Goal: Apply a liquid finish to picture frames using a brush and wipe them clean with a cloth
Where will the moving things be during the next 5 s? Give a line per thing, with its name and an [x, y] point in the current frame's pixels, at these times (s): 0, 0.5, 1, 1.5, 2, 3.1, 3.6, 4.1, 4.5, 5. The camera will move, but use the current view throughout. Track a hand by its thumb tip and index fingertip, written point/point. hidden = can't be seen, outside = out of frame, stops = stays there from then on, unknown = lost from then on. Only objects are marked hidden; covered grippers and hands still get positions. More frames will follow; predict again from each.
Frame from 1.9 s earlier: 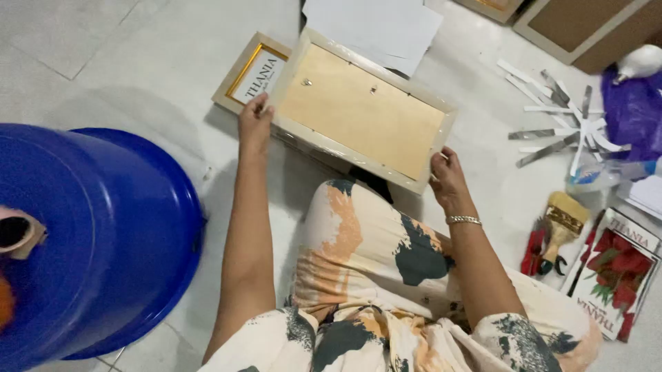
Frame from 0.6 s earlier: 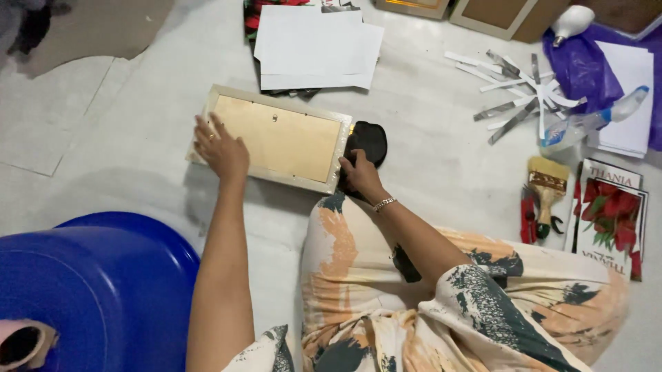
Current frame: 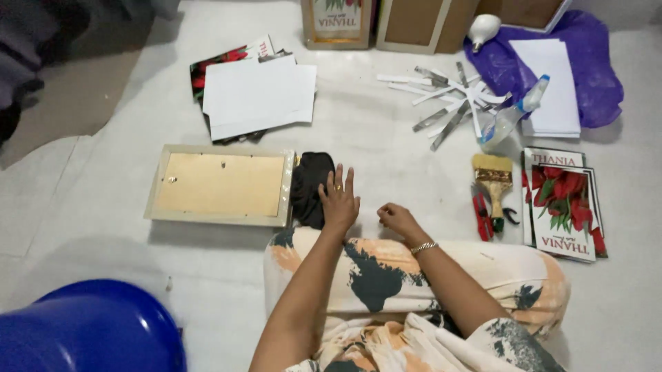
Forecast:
gold-trimmed picture frame with tulip print: [337, 22] [337, 22] [337, 22] outside outside [400, 175] [397, 181] [402, 180] [403, 177] [409, 181]
left hand: [356, 200]/[350, 168] [373, 189]/[363, 170] [359, 166]/[348, 148] [359, 165]/[346, 148] [370, 171]/[361, 161] [335, 179]/[339, 182] [342, 188]/[334, 191] [350, 200]/[334, 191] [367, 214]/[331, 188] [359, 227]/[331, 194]
right hand: [378, 213]/[379, 214] [389, 115]/[389, 115] outside outside [436, 31]/[445, 25] [458, 200]/[461, 200] [454, 206]/[461, 208] [453, 208]/[466, 210] [463, 207]/[467, 210] [500, 219]/[517, 214]

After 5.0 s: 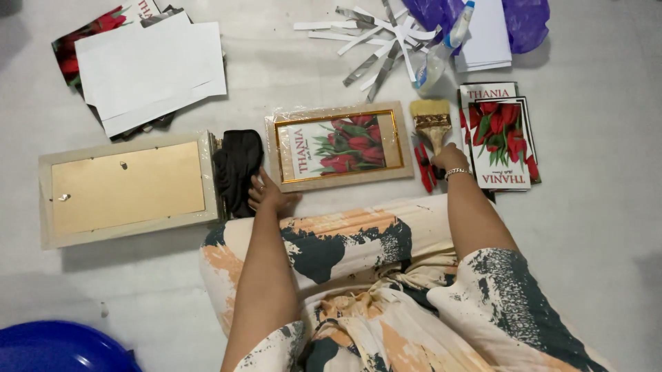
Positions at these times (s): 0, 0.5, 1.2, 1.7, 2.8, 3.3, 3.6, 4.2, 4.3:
wide wooden paintbrush: [432, 124] [443, 106] [412, 140] [413, 136] [392, 148] [290, 159] [300, 155] [289, 130] [296, 91]
left hand: [298, 197]/[260, 167] [299, 196]/[267, 160] [303, 198]/[269, 161] [304, 196]/[269, 161] [302, 198]/[268, 162] [306, 193]/[267, 155] [306, 197]/[267, 157] stops
right hand: [435, 161]/[450, 152] [453, 106]/[471, 104] [410, 132]/[414, 133] [411, 124]/[419, 122] [396, 147]/[393, 141] [294, 156]/[293, 150] [297, 142]/[305, 139] [284, 115]/[296, 112] [299, 90]/[301, 85]

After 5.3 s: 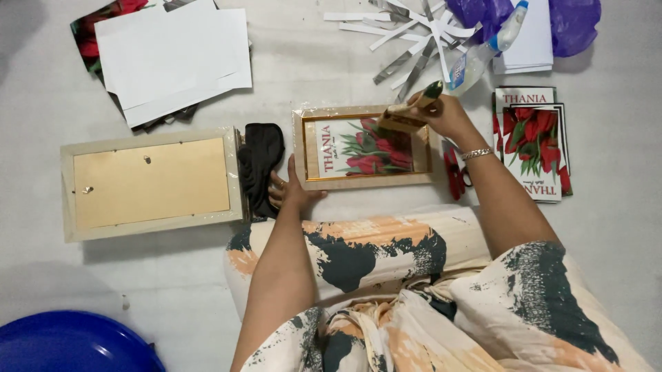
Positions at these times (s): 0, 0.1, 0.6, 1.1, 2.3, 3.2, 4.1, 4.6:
wide wooden paintbrush: [405, 116] [421, 107] [426, 142] [390, 156] [338, 153] [322, 156] [338, 118] [444, 109]
right hand: [408, 114]/[412, 105] [426, 107]/[425, 98] [429, 128]/[429, 129] [392, 141]/[388, 138] [337, 144]/[338, 138] [314, 139]/[317, 135] [340, 106]/[345, 107] [446, 101]/[449, 107]

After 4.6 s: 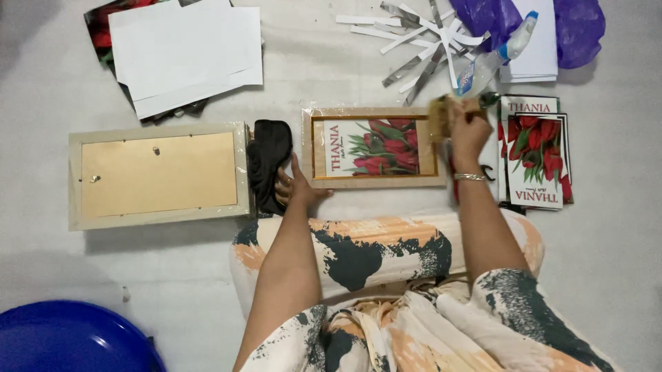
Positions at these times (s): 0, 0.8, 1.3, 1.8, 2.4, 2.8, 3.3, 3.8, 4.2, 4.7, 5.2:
wide wooden paintbrush: [451, 116] [412, 135] [409, 156] [446, 147] [442, 140] [432, 126] [402, 156] [377, 160] [372, 102] [351, 83] [331, 117]
right hand: [453, 108]/[455, 114] [423, 132]/[427, 137] [420, 150]/[427, 157] [457, 139]/[460, 138] [451, 129]/[451, 124] [441, 114]/[440, 108] [404, 143]/[405, 142] [376, 151]/[375, 148] [370, 99]/[376, 95] [352, 86]/[351, 77] [329, 106]/[332, 100]

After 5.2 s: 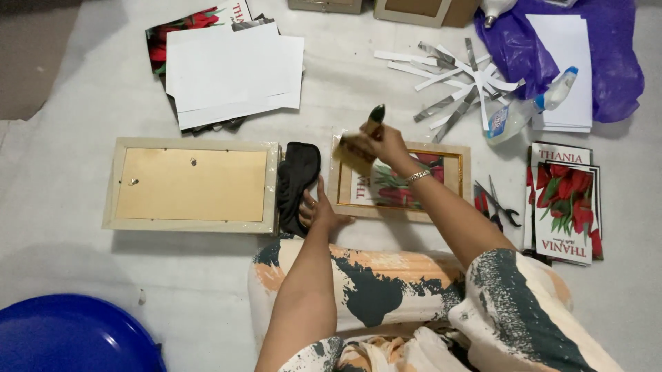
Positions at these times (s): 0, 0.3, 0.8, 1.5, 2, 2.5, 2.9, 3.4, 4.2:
wide wooden paintbrush: [359, 147] [355, 149] [500, 161] [455, 191] [473, 188] [519, 165] [505, 178] stops
right hand: [358, 137]/[361, 131] [361, 142]/[367, 131] [490, 163]/[507, 160] [457, 182]/[462, 182] [469, 185]/[474, 182] [501, 175]/[499, 165] [494, 204]/[480, 191] [484, 201]/[492, 194] [533, 105]/[571, 96]

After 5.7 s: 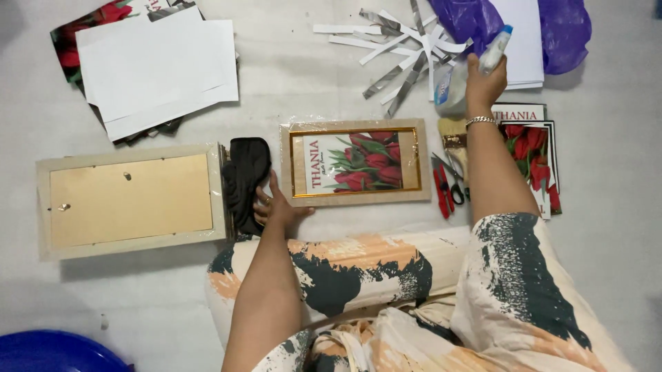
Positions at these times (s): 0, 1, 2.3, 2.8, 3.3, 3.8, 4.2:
clear spray bottle with blue nozzle: [465, 76] [453, 91] stops
black cloth: [247, 180] [240, 168] [336, 174] [326, 193] [385, 178] [326, 182] [369, 165]
left hand: [310, 213]/[271, 174] [301, 208]/[284, 186] [307, 223]/[264, 184] stops
right hand: [471, 58]/[488, 52] [246, 192]/[250, 173] [342, 189]/[327, 172] [333, 209]/[324, 191] [393, 174]/[381, 159] [331, 188]/[319, 177] [368, 163]/[367, 148]

